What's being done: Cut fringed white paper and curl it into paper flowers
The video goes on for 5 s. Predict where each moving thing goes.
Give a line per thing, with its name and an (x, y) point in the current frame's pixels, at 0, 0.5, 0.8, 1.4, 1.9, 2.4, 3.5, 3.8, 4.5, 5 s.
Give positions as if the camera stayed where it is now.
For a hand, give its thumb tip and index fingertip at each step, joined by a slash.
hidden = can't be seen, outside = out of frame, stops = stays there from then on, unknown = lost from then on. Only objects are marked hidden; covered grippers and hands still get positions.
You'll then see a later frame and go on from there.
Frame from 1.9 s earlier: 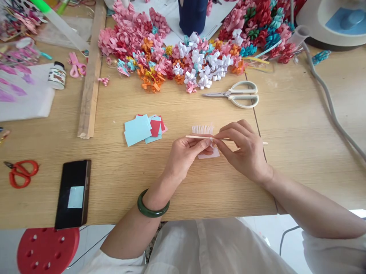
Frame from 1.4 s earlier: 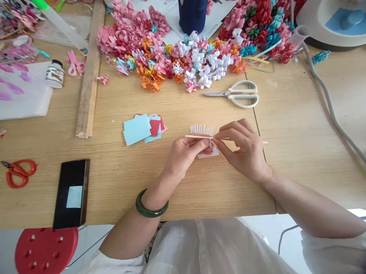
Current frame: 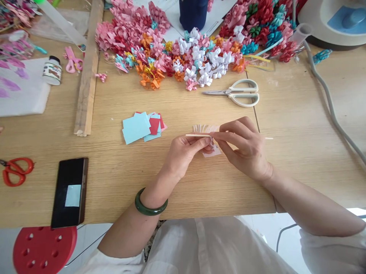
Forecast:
fringed white paper: (206, 140) (207, 140) (207, 139) (207, 141) (208, 135) (207, 139) (208, 130) (208, 131) (208, 124) (204, 123)
right hand: (218, 137)/(209, 139) (217, 137)/(210, 140) (216, 139)/(210, 137) (218, 139)/(209, 140) (218, 138)/(210, 140) (218, 139)/(211, 141) (217, 137)/(212, 139) (216, 138)/(211, 139) (215, 138)/(215, 140) (216, 138)/(218, 140)

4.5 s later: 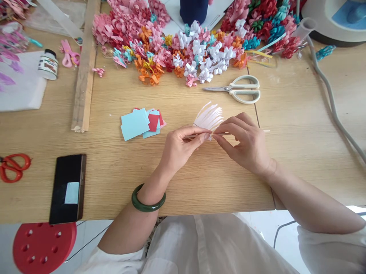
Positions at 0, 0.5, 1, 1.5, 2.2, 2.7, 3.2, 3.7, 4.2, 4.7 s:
fringed white paper: (208, 120) (204, 119) (197, 119) (191, 122) (203, 134) stops
thin wooden stick: (228, 133) (229, 133) (247, 115) (245, 113) (232, 125) (227, 124) stops
left hand: (210, 135)/(213, 132) (210, 138)/(212, 137) (202, 132)/(204, 134) (199, 126)/(200, 132) (203, 130)/(206, 136) (201, 133)/(204, 136) stops
right hand: (215, 135)/(215, 137) (216, 135)/(218, 137) (236, 115)/(239, 118) (235, 112)/(235, 110) (221, 125)/(215, 120) (221, 123)/(216, 125) (216, 124)/(214, 125) (220, 122)/(215, 124) (217, 121)/(214, 124) (215, 124)/(213, 124)

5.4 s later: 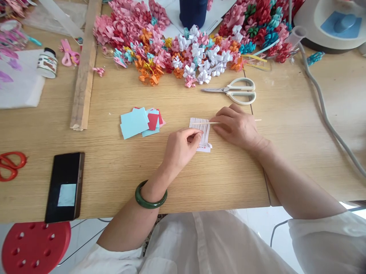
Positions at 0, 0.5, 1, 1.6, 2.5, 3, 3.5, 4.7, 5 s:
thin wooden stick: (225, 122) (225, 125) (224, 130) (229, 128) (229, 128) (227, 131) (226, 131) (228, 133) (225, 133)
left hand: (200, 134)/(204, 136) (203, 134)/(206, 134) (213, 136)/(212, 137) (214, 135)/(212, 140) (212, 132)/(210, 133) (212, 130)/(210, 133) (211, 131)/(210, 133) (211, 129)/(210, 136) (210, 129)/(209, 133)
right hand: (214, 125)/(211, 123) (212, 125)/(212, 127) (209, 131)/(209, 131) (212, 131)/(210, 130) (215, 128)/(216, 131) (215, 132)/(211, 133) (215, 131)/(214, 135) (215, 133)/(210, 136) (215, 132)/(208, 131)

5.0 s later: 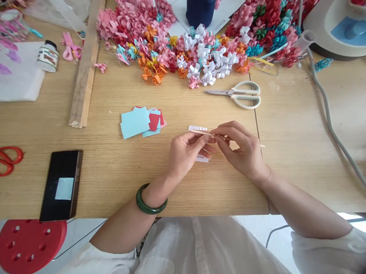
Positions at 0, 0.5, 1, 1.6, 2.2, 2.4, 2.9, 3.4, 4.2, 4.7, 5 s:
right hand: (217, 136)/(211, 135) (219, 137)/(211, 139) (217, 137)/(211, 139) (218, 137)/(212, 141) (216, 139)/(212, 142) (216, 139)/(213, 143) (218, 139)/(215, 145) (218, 138)/(212, 139) (216, 136)/(215, 137) (213, 136)/(210, 138) (213, 136)/(210, 138)

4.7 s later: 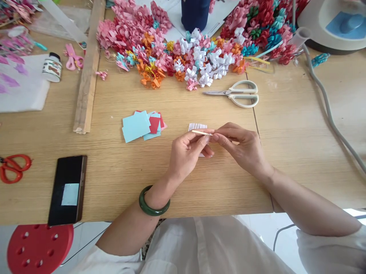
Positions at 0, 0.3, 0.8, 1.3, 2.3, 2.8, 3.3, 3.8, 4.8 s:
fringed white paper: (199, 137) (199, 136) (196, 132) (197, 132) (206, 131) (204, 128) (204, 128) (204, 128) (208, 128)
thin wooden stick: (226, 138) (226, 138) (229, 140) (228, 140) (228, 138) (230, 137) (229, 140) (229, 136) (236, 137)
left hand: (211, 135)/(214, 131) (212, 136)/(214, 132) (212, 135)/(211, 138) (212, 134)/(209, 138) (214, 137)/(213, 133) (211, 135)/(215, 135) (212, 134)/(213, 137) (211, 132)/(212, 132) (211, 137)/(213, 134)

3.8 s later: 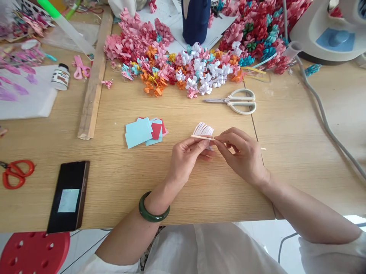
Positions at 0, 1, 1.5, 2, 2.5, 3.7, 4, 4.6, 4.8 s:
thin wooden stick: (229, 142) (235, 143) (232, 143) (228, 142) (230, 143) (226, 145) (227, 145) (231, 144) (238, 140)
left hand: (211, 138)/(212, 138) (211, 143)/(213, 140) (212, 141)/(212, 143) (210, 142)/(210, 139) (209, 139)/(208, 137) (210, 144)/(208, 132) (208, 145)/(210, 133) (209, 145)/(214, 143) (208, 144)/(212, 143)
right hand: (217, 141)/(215, 144) (218, 143)/(207, 142) (216, 143)/(209, 143) (215, 142)/(212, 141) (215, 142)/(213, 143) (212, 143)/(211, 145) (212, 144)/(211, 146) (213, 143)/(211, 145) (215, 141)/(216, 143)

